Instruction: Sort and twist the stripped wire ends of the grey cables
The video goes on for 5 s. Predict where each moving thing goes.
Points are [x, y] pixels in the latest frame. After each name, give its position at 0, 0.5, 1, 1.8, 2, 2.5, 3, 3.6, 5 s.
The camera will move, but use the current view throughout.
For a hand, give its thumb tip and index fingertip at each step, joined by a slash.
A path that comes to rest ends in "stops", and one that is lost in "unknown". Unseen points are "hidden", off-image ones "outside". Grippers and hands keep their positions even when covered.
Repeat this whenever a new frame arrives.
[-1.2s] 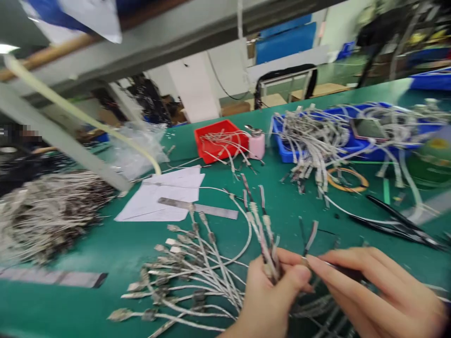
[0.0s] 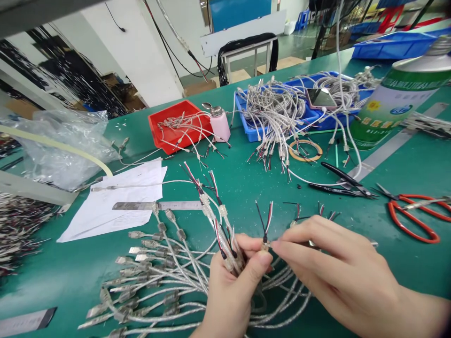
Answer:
small metal blade: [300, 244] [293, 246] [271, 244] [297, 246] [275, 242] [271, 245] [272, 243] [272, 246] [274, 240]
right hand: [297, 252]/[275, 252] [296, 249]/[271, 250] [295, 251]/[275, 249] [297, 252]/[273, 250] [301, 252]/[280, 249] [295, 253]/[275, 251] [298, 250]/[275, 248] [296, 254]/[277, 252] [293, 244]/[278, 247]

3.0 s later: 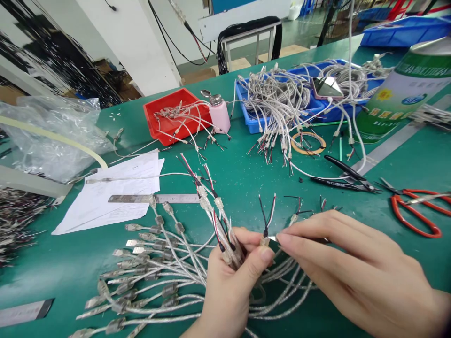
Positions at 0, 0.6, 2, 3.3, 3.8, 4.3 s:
small metal blade: [275, 238] [275, 242] [277, 235] [276, 240] [276, 238] [304, 239]

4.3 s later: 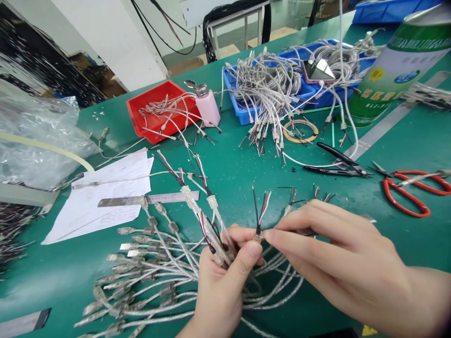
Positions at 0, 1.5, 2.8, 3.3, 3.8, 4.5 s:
small metal blade: [295, 233] [266, 235] [264, 234] [266, 237] [264, 236] [267, 240]
right hand: [290, 241]/[266, 240] [291, 243]/[269, 243] [293, 242]/[266, 238] [291, 246]/[268, 243] [289, 247]/[266, 242] [294, 251]/[268, 246]

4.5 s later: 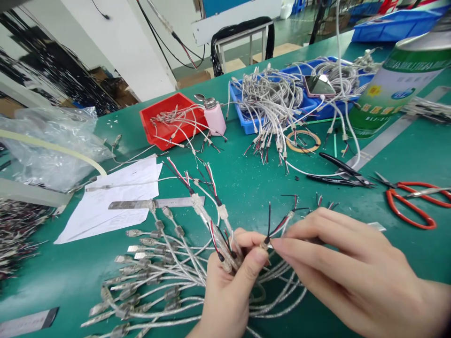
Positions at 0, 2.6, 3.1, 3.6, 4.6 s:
bunch of grey cables with stripped ends: [230, 256] hidden hidden [226, 233] [230, 244]
small metal blade: [271, 243] [252, 215] [261, 216] [275, 217] [269, 232]
right hand: [298, 254]/[273, 249] [259, 224]/[249, 211] [254, 237]/[244, 219] [292, 227]/[270, 222] [286, 235]/[274, 237]

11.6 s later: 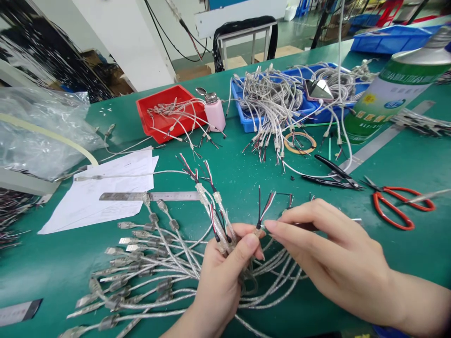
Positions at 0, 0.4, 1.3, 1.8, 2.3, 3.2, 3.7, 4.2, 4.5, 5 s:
small metal blade: [296, 226] [265, 229] [293, 231] [290, 234] [265, 229] [289, 232] [264, 230] [264, 234] stops
right hand: [292, 233]/[267, 229] [290, 240]/[268, 237] [290, 238]/[267, 234] [288, 239]/[265, 233] [286, 236]/[267, 230] [285, 238]/[265, 233] [288, 239]/[266, 234] [287, 241]/[268, 238] stops

